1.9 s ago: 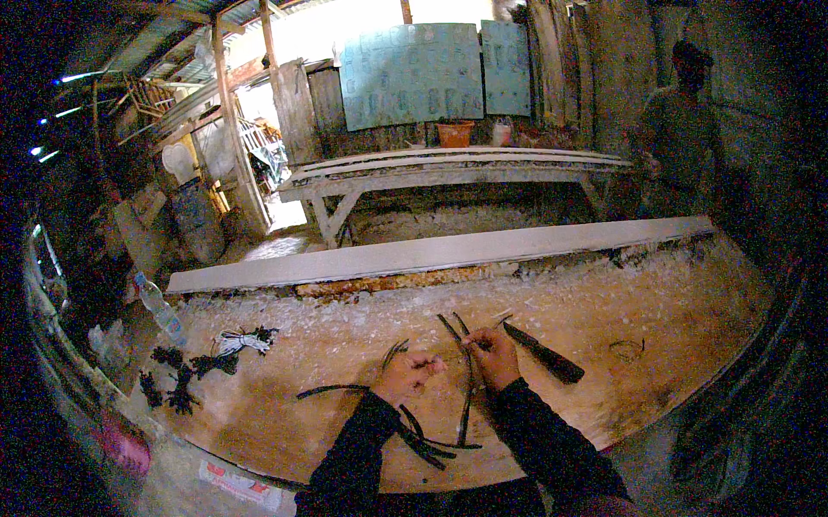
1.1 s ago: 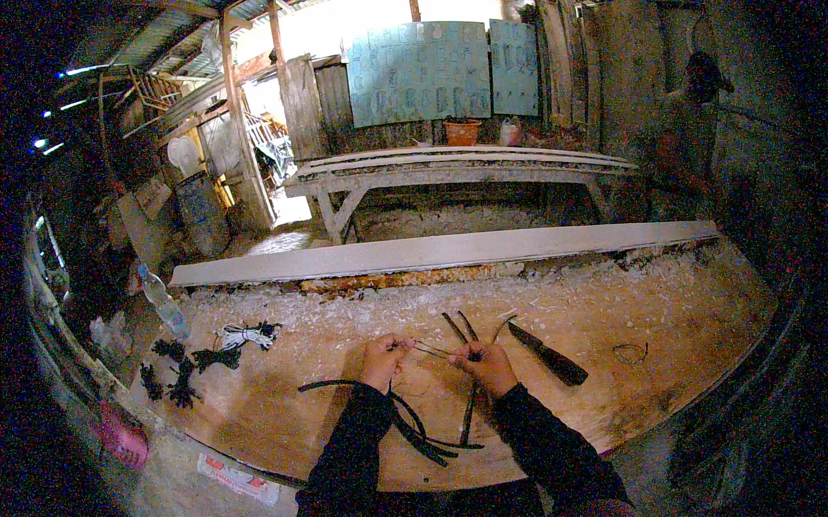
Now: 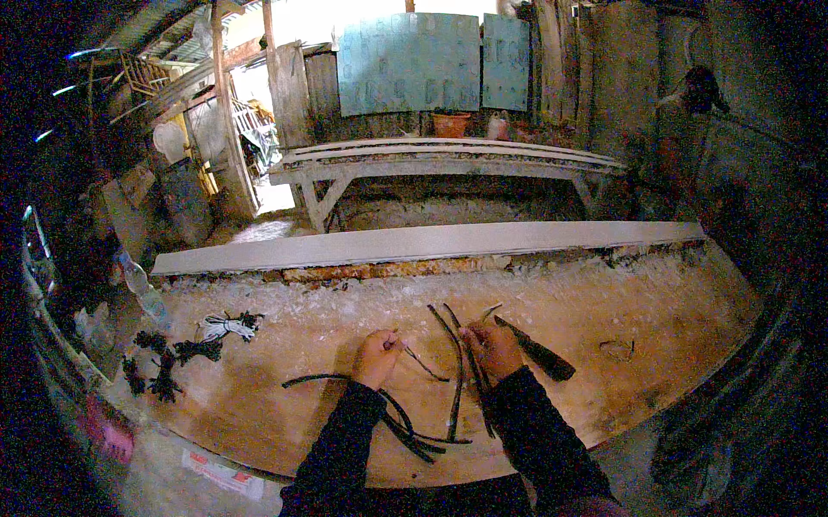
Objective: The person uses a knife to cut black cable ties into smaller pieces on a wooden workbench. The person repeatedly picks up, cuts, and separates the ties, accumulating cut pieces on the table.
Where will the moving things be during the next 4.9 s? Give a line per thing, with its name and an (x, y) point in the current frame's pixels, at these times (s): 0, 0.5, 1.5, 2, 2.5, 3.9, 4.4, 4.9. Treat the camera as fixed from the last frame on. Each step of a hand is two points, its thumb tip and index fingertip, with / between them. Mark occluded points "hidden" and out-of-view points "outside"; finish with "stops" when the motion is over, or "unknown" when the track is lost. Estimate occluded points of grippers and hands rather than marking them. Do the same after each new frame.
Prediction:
long flat black strip: (461, 370) (438, 347) (435, 342) (424, 332) (424, 332) (420, 314) (411, 304) (432, 310)
left hand: (403, 342)/(397, 344) (411, 347)/(411, 336) (402, 340)/(403, 334) (354, 318)/(356, 312) (346, 317)/(348, 310) (346, 321)/(346, 313) (422, 344)/(419, 344) (430, 354)/(427, 342)
right hand: (463, 337)/(468, 336) (460, 358)/(467, 353) (443, 355)/(447, 347) (451, 344)/(451, 344) (456, 338)/(450, 339) (488, 333)/(483, 331) (450, 344)/(450, 340) (443, 350)/(443, 348)

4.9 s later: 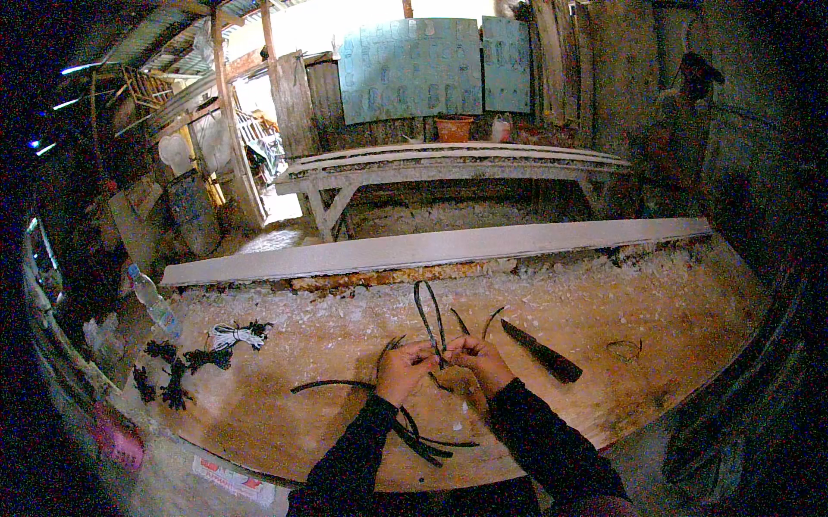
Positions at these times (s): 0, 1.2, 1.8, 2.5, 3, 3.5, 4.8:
long flat black strip: (430, 317) (426, 322) (411, 320) (410, 319) (402, 338) (399, 335) (411, 321)

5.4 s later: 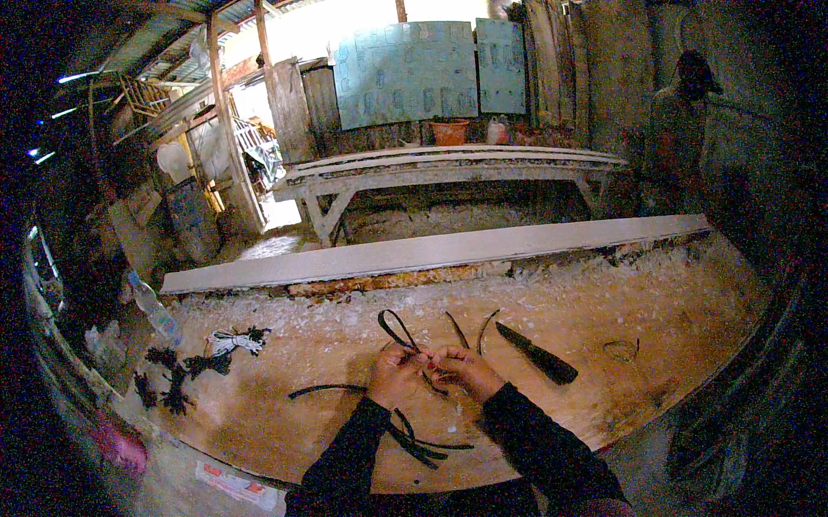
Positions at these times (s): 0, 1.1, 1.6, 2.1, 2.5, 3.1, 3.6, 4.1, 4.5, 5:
long flat black strip: (400, 332) (424, 322) (428, 323) (423, 333) (425, 328) (450, 338) (447, 346) (429, 360) (419, 360) (426, 360)
left hand: (425, 357)/(424, 357) (427, 357)/(420, 351) (428, 359)/(422, 354) (425, 360)/(418, 356) (424, 361)/(415, 354) (426, 363)/(419, 347) (428, 359)/(418, 345) (435, 362)/(423, 352) (430, 359)/(414, 343) (432, 363)/(422, 348)
right hand: (437, 359)/(435, 363) (440, 360)/(438, 355) (439, 360)/(436, 357) (438, 359)/(438, 356) (439, 369)/(438, 362) (443, 366)/(438, 359) (440, 361)/(441, 356) (445, 354)/(448, 353) (442, 358)/(443, 353) (441, 359)/(440, 354)

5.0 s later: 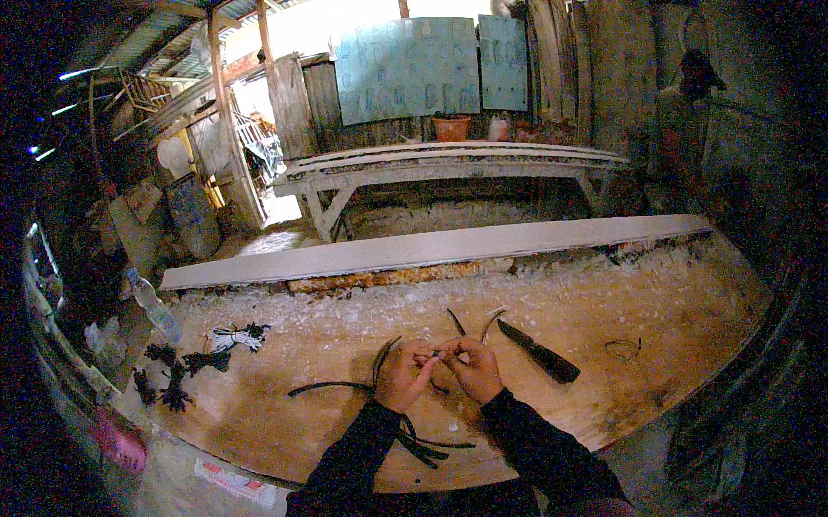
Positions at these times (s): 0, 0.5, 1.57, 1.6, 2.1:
long flat black strip: (428, 358) (434, 355) (446, 385) stops
left hand: (434, 361)/(424, 345) (431, 356)/(414, 337) (433, 360)/(432, 352) (433, 360)/(433, 351) (435, 363)/(439, 354)

